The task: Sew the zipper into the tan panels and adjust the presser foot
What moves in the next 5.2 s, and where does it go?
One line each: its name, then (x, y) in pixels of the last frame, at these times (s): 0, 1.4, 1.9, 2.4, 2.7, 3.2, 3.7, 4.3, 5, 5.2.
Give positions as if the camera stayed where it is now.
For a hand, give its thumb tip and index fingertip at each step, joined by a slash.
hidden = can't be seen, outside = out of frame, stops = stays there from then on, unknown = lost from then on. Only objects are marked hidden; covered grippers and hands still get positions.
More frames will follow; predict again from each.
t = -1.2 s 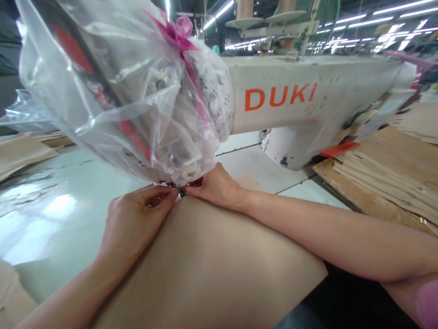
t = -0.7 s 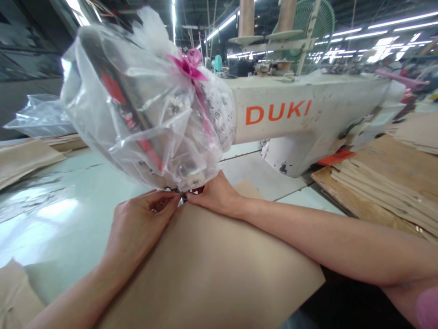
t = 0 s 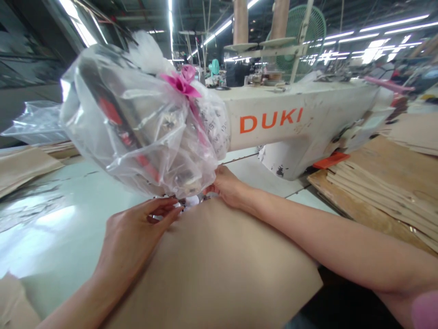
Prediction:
pink thread snips: (387, 85) (387, 85) (387, 85) (401, 74) (234, 221) (209, 209) (295, 161) (394, 71) (383, 82) (383, 82)
right hand: (197, 178)/(200, 182) (183, 205)/(183, 192) (216, 204)/(226, 192) (401, 74)/(401, 101) (238, 218)/(247, 224) (208, 214)/(215, 217) (289, 152)/(289, 165) (407, 50)/(436, 22) (206, 187)/(206, 189) (206, 185)/(205, 188)

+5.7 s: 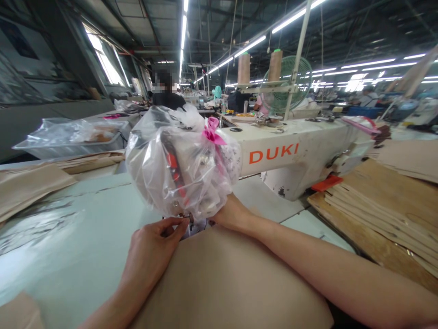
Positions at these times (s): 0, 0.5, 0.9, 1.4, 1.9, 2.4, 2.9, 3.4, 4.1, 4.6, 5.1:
right hand: (201, 214)/(206, 215) (193, 221)/(194, 211) (194, 220)/(193, 214) (195, 221)/(194, 213) (196, 220)/(194, 214) (196, 219)/(196, 216) (198, 218)/(199, 216) (195, 219)/(195, 217) (200, 217)/(200, 214) (204, 211)/(205, 211) (205, 210)/(205, 210)

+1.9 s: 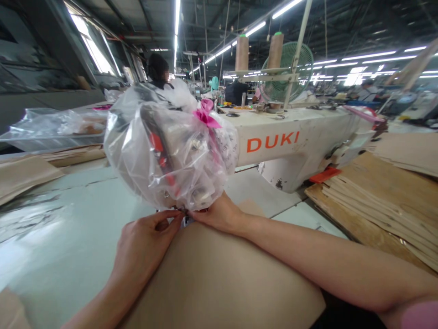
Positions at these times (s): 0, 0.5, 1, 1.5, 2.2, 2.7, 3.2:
right hand: (191, 212)/(189, 206) (192, 212)/(191, 208) (193, 210)/(195, 208) (191, 211)/(191, 209) (195, 209)/(195, 206) (200, 203)/(200, 203) (201, 202)/(201, 202)

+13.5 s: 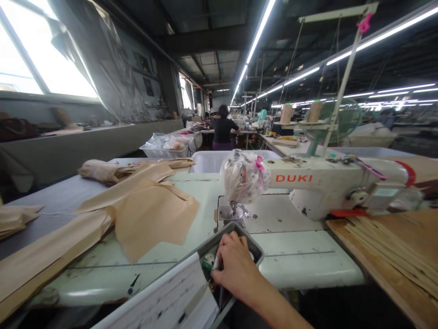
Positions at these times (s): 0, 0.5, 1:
gray sewing parts box: (188, 288) (189, 270) (190, 251)
green needle packet: (207, 266) (217, 244) (225, 258)
right hand: (215, 270)/(219, 265) (223, 253)/(229, 255) (228, 262)/(239, 272)

